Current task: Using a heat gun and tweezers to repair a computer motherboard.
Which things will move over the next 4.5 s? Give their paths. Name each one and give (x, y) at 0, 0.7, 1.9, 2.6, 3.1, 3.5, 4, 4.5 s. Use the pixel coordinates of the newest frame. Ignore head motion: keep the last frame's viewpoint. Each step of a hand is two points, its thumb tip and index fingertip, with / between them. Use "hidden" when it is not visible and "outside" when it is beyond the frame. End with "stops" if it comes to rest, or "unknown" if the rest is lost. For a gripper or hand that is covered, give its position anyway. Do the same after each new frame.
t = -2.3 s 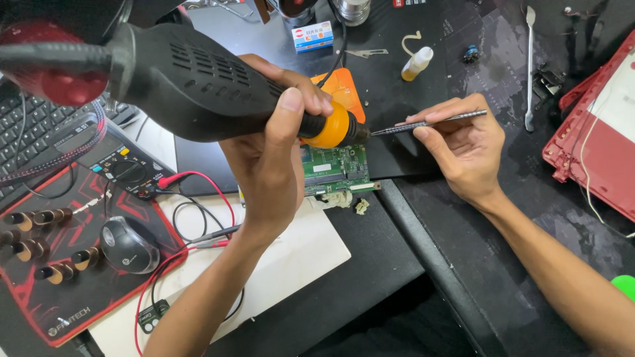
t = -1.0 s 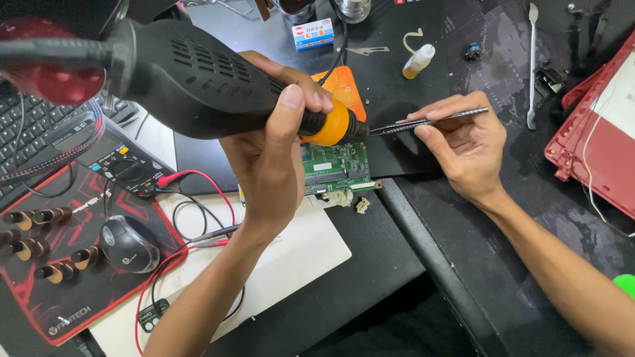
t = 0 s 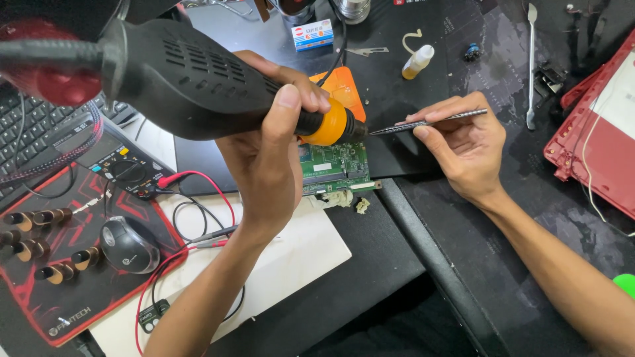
black and orange heat gun: (208, 84) (207, 88) (150, 103) (153, 104) (152, 100) (167, 97) (185, 86) (200, 80)
metal tweezers: (428, 122) (438, 113) (387, 89) (387, 89) (408, 99) (433, 128) (427, 112) (416, 123)
left hand: (291, 96)/(276, 78) (289, 97)/(275, 83) (256, 94)/(231, 81) (258, 95)/(236, 81) (258, 93)/(234, 78) (270, 93)/(245, 81) (287, 97)/(266, 72) (292, 95)/(278, 79)
right hand: (420, 129)/(435, 116) (431, 119)/(452, 109) (377, 99)/(388, 83) (376, 99)/(388, 83) (407, 104)/(415, 88) (448, 118)/(438, 104) (425, 121)/(437, 102) (411, 131)/(426, 113)

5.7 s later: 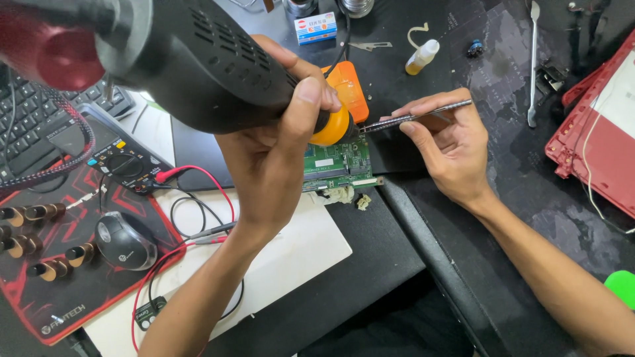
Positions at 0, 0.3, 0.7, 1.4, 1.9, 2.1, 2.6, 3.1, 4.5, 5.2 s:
black and orange heat gun: (218, 67) (213, 68) (203, 71) (164, 92) (170, 89) (164, 90) (183, 80) (208, 77) (215, 76) (220, 79)
metal tweezers: (414, 117) (413, 117) (411, 117) (406, 95) (391, 90) (396, 91) (423, 123) (426, 106) (420, 128) (420, 128)
left hand: (310, 88)/(297, 72) (306, 87)/(292, 72) (299, 87)/(283, 70) (280, 86)/(253, 67) (282, 85)/(255, 66) (277, 85)/(251, 66) (290, 87)/(268, 68) (306, 91)/(287, 72) (312, 93)/(296, 74) (312, 95)/(293, 76)
right hand: (407, 126)/(422, 108) (405, 127)/(419, 108) (403, 128)/(416, 109) (400, 103)/(415, 89) (380, 98)/(392, 82) (388, 99)/(401, 84) (445, 116)/(435, 109) (426, 112)/(436, 95) (411, 135)/(426, 120) (411, 135)/(426, 120)

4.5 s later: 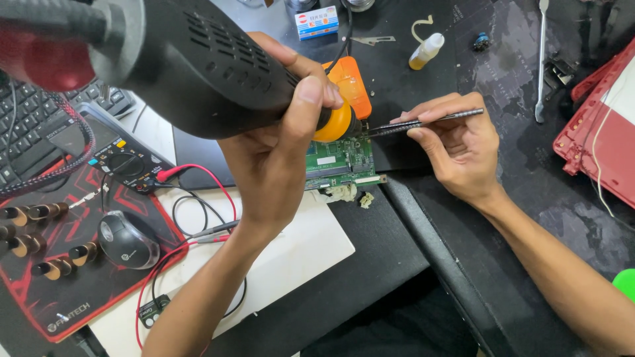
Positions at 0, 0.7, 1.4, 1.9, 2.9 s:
metal tweezers: (424, 122) (424, 122) (426, 120) (427, 115) (460, 103)
right hand: (415, 129)/(430, 114) (415, 129)/(430, 114) (416, 128)/(431, 112) (418, 124)/(433, 107) (454, 110)/(473, 98)

